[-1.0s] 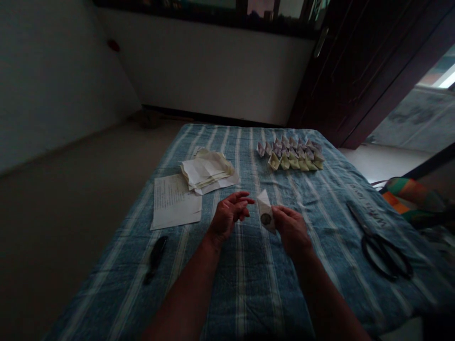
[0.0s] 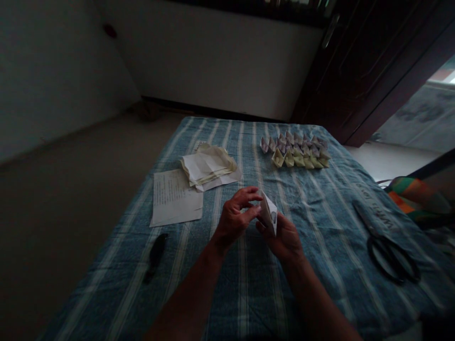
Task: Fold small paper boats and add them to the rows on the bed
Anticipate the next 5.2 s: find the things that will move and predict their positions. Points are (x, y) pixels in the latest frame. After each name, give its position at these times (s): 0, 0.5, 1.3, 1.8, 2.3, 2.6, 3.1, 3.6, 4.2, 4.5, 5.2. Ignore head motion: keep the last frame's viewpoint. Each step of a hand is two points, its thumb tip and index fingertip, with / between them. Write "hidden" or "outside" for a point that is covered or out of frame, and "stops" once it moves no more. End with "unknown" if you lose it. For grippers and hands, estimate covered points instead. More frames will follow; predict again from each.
small folded white paper with a round stamp: (268, 213) (265, 212) (261, 206) (251, 194) (253, 196) (253, 200) (255, 204) (255, 204) (247, 197) stops
left hand: (260, 209)/(263, 201) (258, 208)/(263, 202) (255, 204)/(256, 202) (248, 200)/(248, 198) (247, 198)/(246, 196) (247, 197)/(245, 192) (247, 199)/(245, 189) (248, 199)/(245, 191) (243, 196)/(239, 189) (245, 197)/(241, 189) (248, 200)/(242, 189)
right hand: (270, 210)/(267, 205) (265, 211)/(262, 207) (265, 204)/(264, 208) (258, 194)/(254, 197) (259, 194)/(255, 197) (258, 197)/(254, 199) (258, 200)/(258, 203) (259, 198)/(257, 201) (250, 206)/(251, 203) stops

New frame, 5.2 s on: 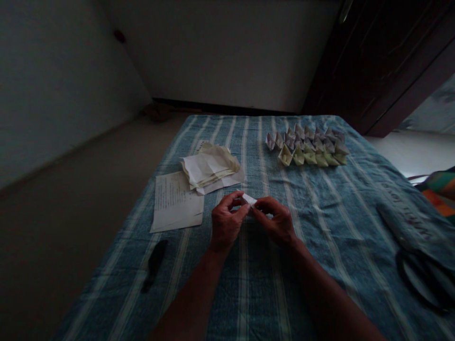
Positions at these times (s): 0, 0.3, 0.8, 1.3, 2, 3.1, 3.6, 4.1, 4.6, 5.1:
small folded white paper with a round stamp: (250, 201) (250, 201) (252, 198) (252, 199) (252, 202) (254, 202) (256, 205) (256, 206) (256, 206) (254, 214)
left hand: (250, 205)/(244, 192) (250, 205)/(244, 193) (252, 208)/(255, 201) (248, 210)/(257, 203) (247, 210)/(256, 204) (251, 210)/(255, 205) (251, 212)/(258, 207) (251, 213)/(260, 211) (254, 214)/(259, 215) (250, 220)/(256, 223)
right hand: (253, 210)/(254, 208) (253, 210)/(253, 209) (257, 206)/(257, 206) (258, 207)/(257, 207) (257, 208)/(256, 210) (261, 206)/(258, 208) (261, 209)/(259, 210) (262, 210)/(259, 211) (261, 212)/(259, 215) (258, 215)/(256, 218)

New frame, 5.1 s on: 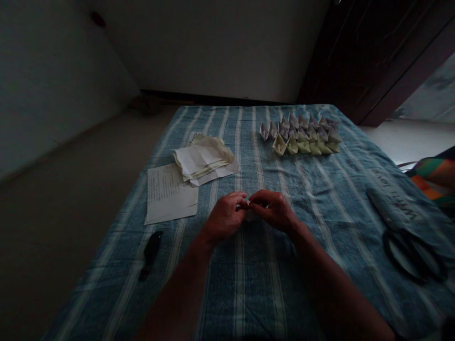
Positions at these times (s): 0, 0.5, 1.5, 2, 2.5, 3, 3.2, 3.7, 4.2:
small folded white paper with a round stamp: (247, 204) (243, 200) (247, 208) (246, 216) (250, 220) (251, 220) (251, 220) (252, 217) (247, 210)
left hand: (243, 209)/(250, 212) (239, 207)/(244, 208) (241, 208)/(249, 211) (246, 215)/(249, 219) (251, 220)/(252, 222) (249, 219)/(253, 224) (249, 219)/(252, 222) (249, 217)/(252, 221) (250, 207)/(252, 208)
right hand: (251, 204)/(249, 207) (249, 208)/(244, 207) (252, 208)/(248, 212) (251, 213)/(244, 215) (253, 215)/(247, 217) (254, 215)/(250, 217) (254, 214)/(251, 216) (254, 210)/(254, 209) (251, 205)/(252, 205)

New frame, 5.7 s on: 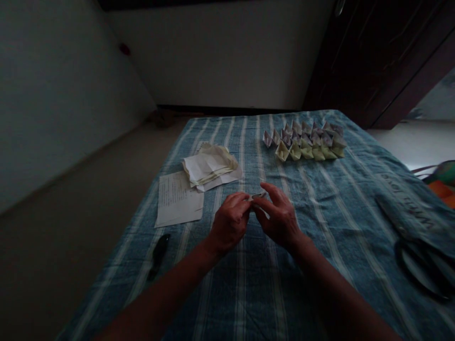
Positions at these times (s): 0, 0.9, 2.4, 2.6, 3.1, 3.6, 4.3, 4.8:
small folded white paper with a round stamp: (255, 199) (253, 206) (253, 207) (252, 208) (248, 207) (247, 210) (245, 212) (245, 214)
left hand: (250, 206)/(255, 205) (252, 216)/(255, 213) (248, 213)/(254, 214) (247, 213)/(252, 213) (246, 214)/(250, 214) (245, 217)/(250, 214) (241, 219)/(255, 208) (241, 222)/(255, 206)
right hand: (258, 206)/(252, 204) (256, 209)/(257, 215) (257, 208)/(257, 214) (258, 208)/(256, 210) (252, 215)/(253, 219) (252, 216)/(253, 220) (253, 217)/(251, 218) (253, 219)/(247, 217)

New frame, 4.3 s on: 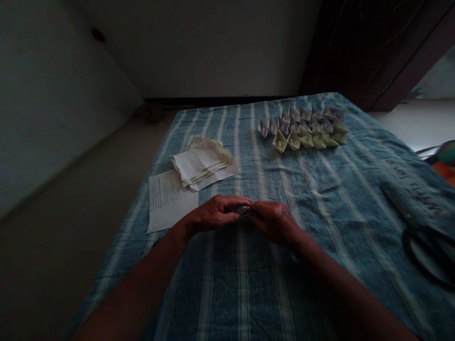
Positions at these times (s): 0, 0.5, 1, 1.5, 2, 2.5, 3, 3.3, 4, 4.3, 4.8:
small folded white paper with a round stamp: (243, 210) (243, 213) (245, 213) (244, 214) (244, 214) (245, 214) (242, 222) (242, 222) (241, 221) (241, 219) (241, 217)
left hand: (239, 219)/(253, 206) (240, 222)/(253, 203) (243, 223)/(253, 204) (243, 222)/(253, 203) (242, 227)/(252, 201) (242, 242)/(254, 196) (242, 251)/(256, 207) (243, 248)/(256, 207) (240, 230)/(249, 206) (240, 226)/(248, 204) (243, 225)/(249, 205)
right hand: (252, 215)/(250, 216) (252, 218)/(245, 215) (251, 220)/(251, 222) (250, 222)/(251, 226) (248, 225)/(247, 225) (246, 229)/(251, 231) (246, 236)/(251, 237) (247, 234)/(252, 236) (247, 234)/(247, 232) (247, 228)/(250, 229) (245, 221)/(249, 230)

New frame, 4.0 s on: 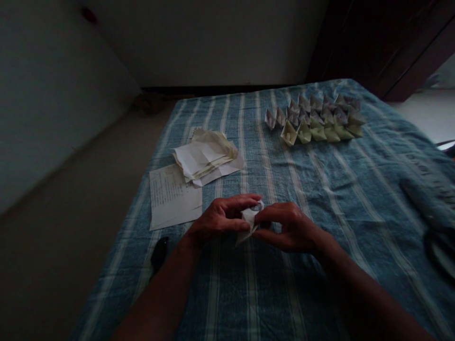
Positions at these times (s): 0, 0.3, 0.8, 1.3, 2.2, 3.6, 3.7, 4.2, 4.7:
small folded white paper with a round stamp: (249, 221) (249, 218) (249, 215) (252, 217) (256, 199) hidden hidden (256, 227) (258, 234)
left hand: (248, 229)/(257, 205) (248, 226)/(256, 202) (251, 224)/(257, 202) (252, 215)/(258, 203) (252, 210)/(258, 199) (249, 219)/(258, 222) (249, 219)/(259, 221) (254, 228)/(265, 234) (254, 234)/(259, 236)
right hand: (256, 234)/(256, 232) (255, 227)/(258, 228) (253, 220)/(257, 229) (255, 216)/(258, 227) (262, 209)/(262, 215) (261, 222)/(254, 225) (261, 221)/(254, 225) (260, 228)/(255, 234) (259, 234)/(259, 237)

